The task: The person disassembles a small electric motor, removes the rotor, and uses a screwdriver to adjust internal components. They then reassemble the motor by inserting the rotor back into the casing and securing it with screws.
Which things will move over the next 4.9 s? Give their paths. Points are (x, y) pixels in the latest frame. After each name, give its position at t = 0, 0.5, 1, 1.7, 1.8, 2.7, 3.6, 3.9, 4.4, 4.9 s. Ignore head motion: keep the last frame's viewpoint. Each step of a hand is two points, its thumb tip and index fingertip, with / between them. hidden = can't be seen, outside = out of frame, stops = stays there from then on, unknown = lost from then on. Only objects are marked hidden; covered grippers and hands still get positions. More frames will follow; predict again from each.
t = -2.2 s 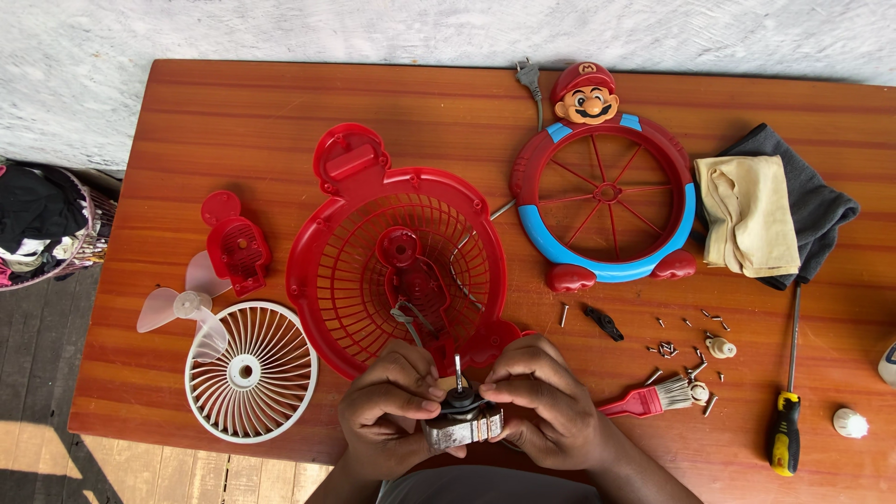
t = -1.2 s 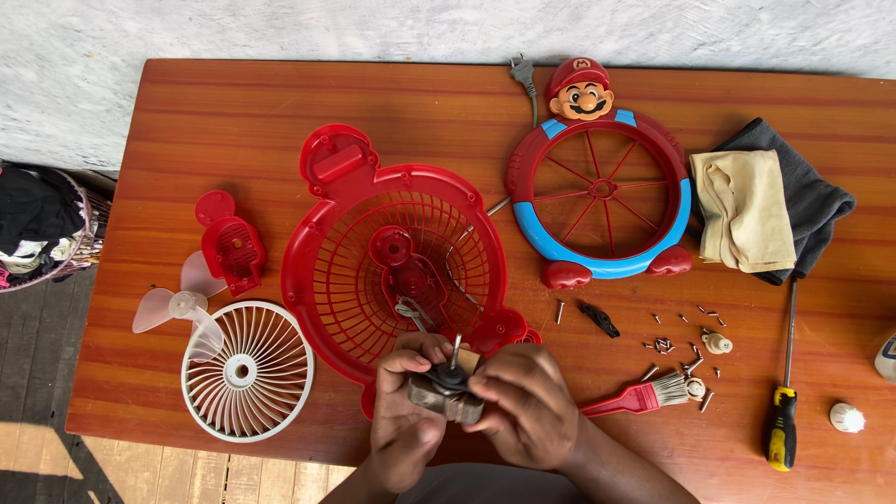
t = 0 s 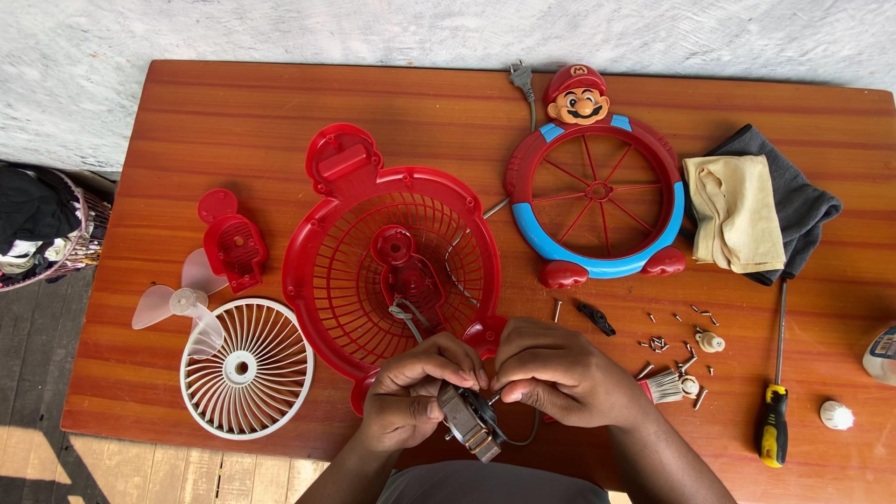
metal motor stator with coil: (469, 423) (469, 410) (472, 410) (464, 402) (465, 404) (488, 354) stops
motor rotor with steel shaft: (484, 406) (483, 392) (487, 395) (479, 388) (484, 390) hidden (519, 347) stops
black front bearing bracket: (482, 410) (481, 396) (484, 399) (476, 392) (479, 393) (503, 341) stops
left hand: (435, 408)/(464, 385) (432, 395)/(459, 373) (440, 394)/(467, 375) (433, 381)/(463, 360) (436, 382)/(466, 361) (489, 355)/(481, 292) (494, 366)/(510, 314) (499, 365)/(508, 313) (501, 373)/(506, 313) (507, 376)/(506, 314)
right hand: (502, 403)/(504, 391) (508, 391)/(497, 358) (498, 384)/(512, 382) (497, 386)/(503, 384) (498, 369)/(507, 378) (490, 393)/(516, 329) (539, 367)/(535, 351) (529, 363)/(543, 353) (547, 358)/(560, 340) (546, 353)/(557, 351)

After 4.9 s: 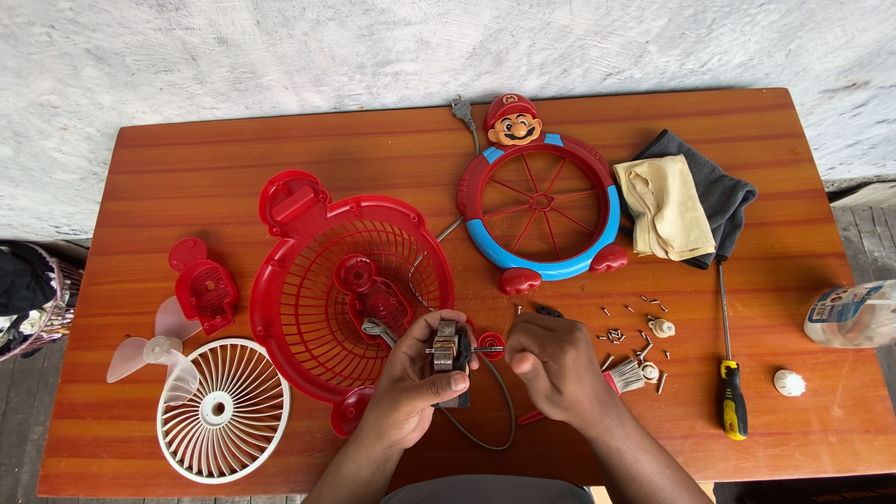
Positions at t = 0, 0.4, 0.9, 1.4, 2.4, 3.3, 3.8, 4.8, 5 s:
metal motor stator with coil: (448, 361) (450, 362) (453, 362) (454, 358) (456, 379) (407, 326) (401, 320) (397, 341) (401, 340)
motor rotor with steel shaft: (472, 350) (474, 352) (474, 354) (476, 353) (451, 353) (400, 319) (396, 310) hidden hidden
black rear bearing bracket: (549, 312) (549, 312) (549, 312) (549, 312) (549, 312) (544, 316) (542, 317) (390, 335) (399, 330)
left hand: (464, 378)/(461, 322) (468, 378)/(463, 322) (471, 381)/(465, 324) (478, 392)/(466, 323) (440, 404)/(422, 364) (368, 323)/(386, 316) (368, 309)/(378, 309) (360, 331)/(378, 325) (377, 336)/(383, 319)
right hand: (500, 353)/(511, 350) (492, 355)/(500, 351) (488, 361)/(488, 347) (514, 364)/(508, 346) (488, 379)/(477, 342) (509, 315)/(508, 277) (546, 332)/(548, 309) (413, 346)/(385, 318) (415, 343)/(388, 314)

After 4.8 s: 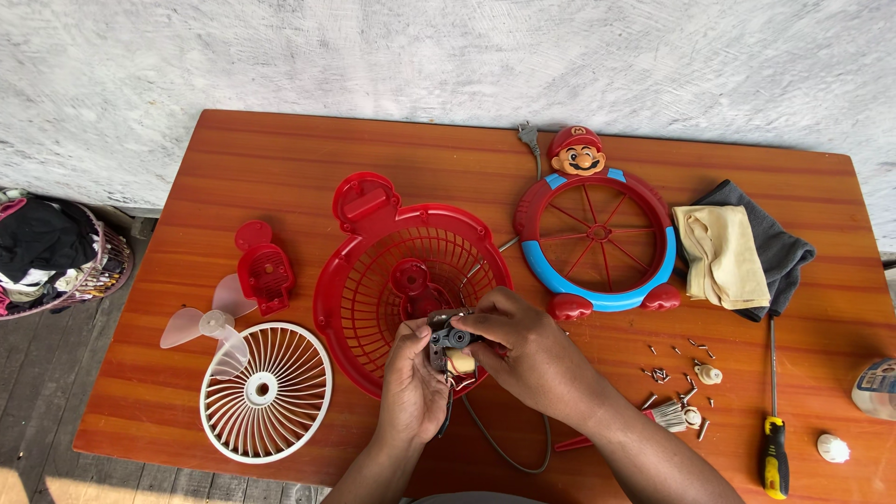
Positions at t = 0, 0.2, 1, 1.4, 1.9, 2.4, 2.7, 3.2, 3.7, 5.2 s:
metal motor stator with coil: (451, 344) (455, 344) (453, 342) (459, 357) (477, 409) (484, 406) (474, 357) (475, 387) stops
motor rotor with steel shaft: hidden hidden hidden (453, 327) (468, 377) (477, 373) (485, 370) (497, 364) (501, 365) (505, 367)
black front bearing bracket: hidden hidden hidden (456, 335) (471, 386) (479, 383) (473, 338) (485, 354) (496, 370) (502, 371)
black rear bearing bracket: (454, 337) (458, 334) (456, 343) (462, 369) (485, 423) (490, 420) (477, 372) (462, 383) stops
left hand: (417, 329)/(434, 326) (433, 337)/(438, 322) (432, 351)/(430, 327) (440, 375)/(432, 341) (471, 435)/(453, 387) (472, 424)/(459, 383) (456, 378)/(456, 343) (441, 361)/(471, 344) (439, 349)/(478, 344) (448, 352)/(475, 345)
right hand: (474, 351)/(453, 320) (475, 348)/(455, 316) (483, 344)/(483, 314) (489, 382)/(483, 332) (509, 414)/(507, 379) (518, 411)/(551, 373) (505, 388)/(517, 354) (504, 369)/(502, 352) (502, 369)/(508, 358) (506, 348)/(502, 352)

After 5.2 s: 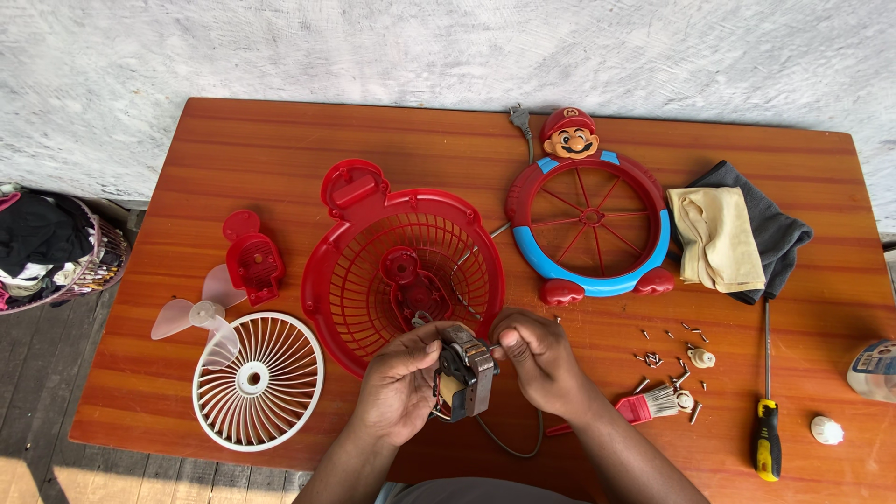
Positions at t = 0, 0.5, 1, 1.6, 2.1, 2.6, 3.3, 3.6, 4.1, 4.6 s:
metal motor stator with coil: (466, 374) (462, 370) (455, 371) (459, 391) (452, 422) (447, 411) (456, 296) (451, 290) (436, 318) (444, 355)
motor rotor with steel shaft: (491, 351) (489, 345) (482, 353) (489, 382) (488, 426) (479, 419) (489, 294) (475, 282) (441, 341) (447, 382)
black front bearing bracket: (489, 356) (482, 351) (476, 358) (482, 387) (478, 421) (471, 411) (479, 285) (468, 277) (436, 325) (445, 372)
black rear bearing bracket: (452, 368) (446, 364) (440, 366) (444, 385) (434, 415) (430, 400) (419, 305) (425, 313) (433, 327) (442, 342)
left hand: (433, 339)/(461, 330) (426, 331)/(464, 325) (425, 335)/(462, 328) (434, 350)/(469, 342) (445, 370)/(469, 347) (438, 361)/(460, 343) (420, 398)/(402, 331) (379, 330)/(367, 294) (423, 352)/(407, 295) (433, 379)/(423, 334)
right hand: (492, 333)/(489, 337) (497, 355)/(499, 340) (495, 362)/(501, 347) (511, 383)/(462, 367) (486, 424)/(443, 395) (485, 417)/(444, 374) (488, 305)/(474, 268) (478, 293)/(467, 258) (446, 342)/(436, 294) (454, 386)/(449, 327)

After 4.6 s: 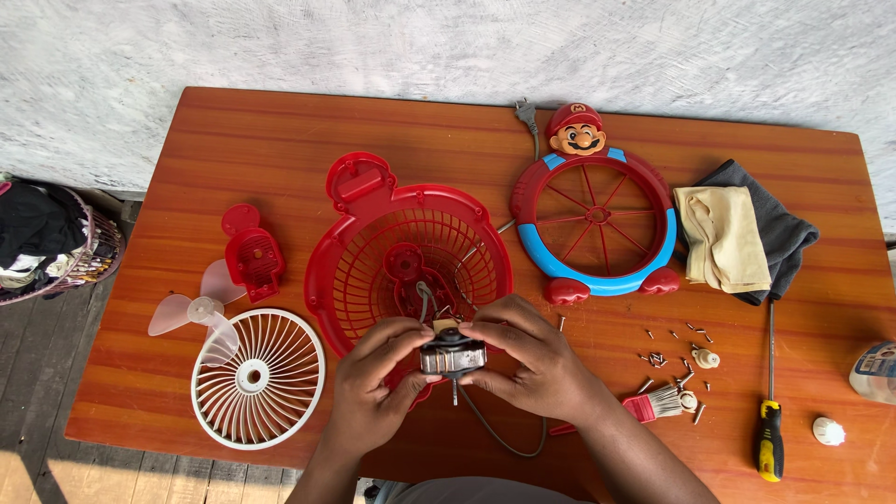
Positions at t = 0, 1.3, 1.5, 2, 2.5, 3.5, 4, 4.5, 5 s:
metal motor stator with coil: (452, 356) (476, 365) (490, 352) (485, 329) (488, 335) (473, 336) (512, 370) (519, 411) (493, 372)
motor rotor with steel shaft: (455, 382) (482, 397) (496, 385) (481, 337) (489, 346) (467, 343) (517, 401) (508, 403) (499, 405)
black front bearing bracket: (454, 372) (479, 384) (493, 370) (489, 327) (495, 332) (480, 330) (516, 388) (505, 390) (495, 392)
black rear bearing bracket: (451, 342) (474, 343) (489, 331) hidden hidden hidden (506, 350) (499, 351) (492, 352)
left hand: (440, 379)/(431, 334) (476, 402)/(478, 325) (490, 380)/(496, 327) (470, 323)/(487, 308) (478, 327)/(493, 316) (461, 319)/(481, 317) (516, 409)/(520, 340) (515, 427)/(518, 416) (497, 413)/(489, 344)
right hand: (462, 387)/(458, 327) (499, 392)/(496, 346) (514, 377)/(510, 339) (626, 360)/(626, 330) (589, 340)/(595, 312) (572, 331)/(574, 326) (530, 395)/(540, 345) (543, 413)/(552, 404) (516, 403)/(529, 355)

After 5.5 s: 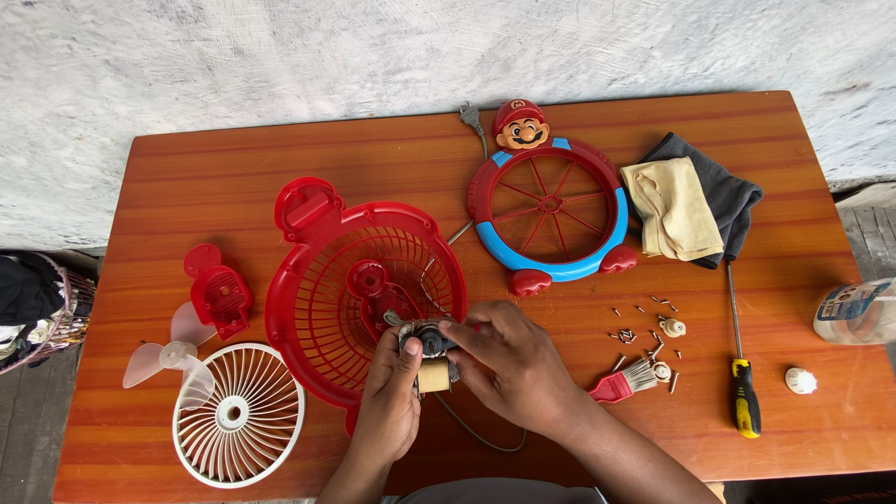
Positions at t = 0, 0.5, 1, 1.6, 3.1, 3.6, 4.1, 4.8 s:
metal motor stator with coil: (430, 356) (430, 355) (432, 352) (436, 345) (446, 417) (451, 422) (442, 424) (409, 424)
motor rotor with steel shaft: hidden hidden hidden (437, 340) (446, 429) (455, 417) (457, 406) (474, 356)
black front bearing bracket: (433, 340) (427, 343) (430, 348) (441, 358) (511, 363) (505, 379) (502, 370) (524, 339)
black rear bearing bracket: hidden hidden hidden hidden (445, 396) (454, 398) (458, 383) (481, 337)
left hand: (408, 341)/(428, 332) (422, 359)/(427, 333) (420, 356)/(423, 333) (428, 356)/(428, 329) (443, 438)/(441, 387) (442, 436)/(434, 382) (431, 434)/(434, 397) (394, 356)/(434, 368)
right hand: (452, 359)/(445, 326) (446, 361)/(435, 326) (451, 354)/(437, 330) (454, 368)/(448, 336) (476, 396)/(472, 388) (475, 417)/(447, 390) (474, 392)/(456, 391) (494, 351)/(476, 337)

